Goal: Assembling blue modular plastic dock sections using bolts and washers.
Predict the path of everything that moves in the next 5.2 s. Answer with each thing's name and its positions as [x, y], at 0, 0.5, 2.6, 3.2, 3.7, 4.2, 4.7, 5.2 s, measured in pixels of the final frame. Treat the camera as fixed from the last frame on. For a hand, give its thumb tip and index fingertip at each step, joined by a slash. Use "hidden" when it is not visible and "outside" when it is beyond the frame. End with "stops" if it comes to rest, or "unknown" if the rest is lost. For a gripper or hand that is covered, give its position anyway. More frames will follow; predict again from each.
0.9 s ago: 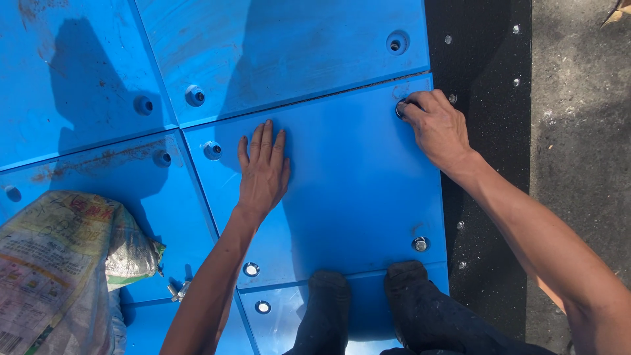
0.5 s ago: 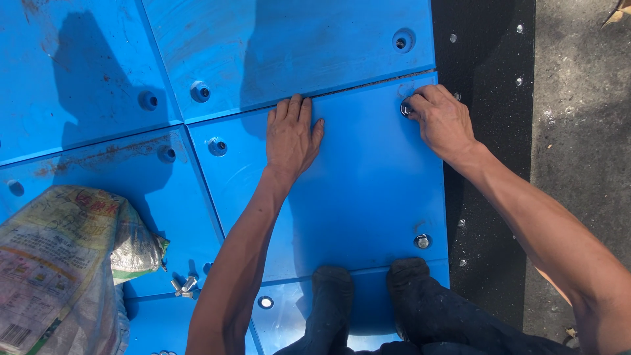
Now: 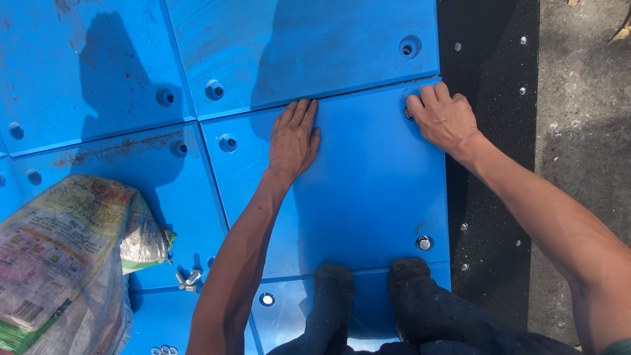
silver hex bolt: [408, 112] hidden hidden [374, 66] stops
silver hex bolt: [193, 277] [193, 277] [193, 277] [85, 285] [133, 292] [54, 341] [191, 237] [183, 243]
metal washer: hidden hidden hidden [145, 309] [156, 283] [159, 255] [187, 258] [207, 260]
left hand: [317, 130]/[311, 103] [316, 133]/[309, 101] [153, 299]/[150, 305] [143, 316]/[144, 315] [148, 291]/[154, 291] [157, 270]/[162, 264] [183, 248]/[179, 240] [208, 265]/[200, 256]

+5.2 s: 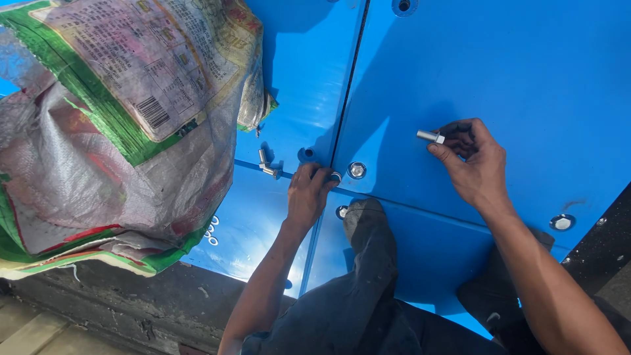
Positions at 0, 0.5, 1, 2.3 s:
silver hex bolt: [430, 137] [378, 156] [396, 138] [399, 21]
metal washer: [335, 177] [366, 150] [392, 128] hidden
left hand: [335, 182]/[328, 171] [362, 159]/[370, 142] [381, 140]/[381, 120] [365, 85]/[359, 62]
right hand: [433, 146]/[446, 132] [383, 164]/[384, 145] [397, 139]/[397, 116] [388, 15]/[382, 12]

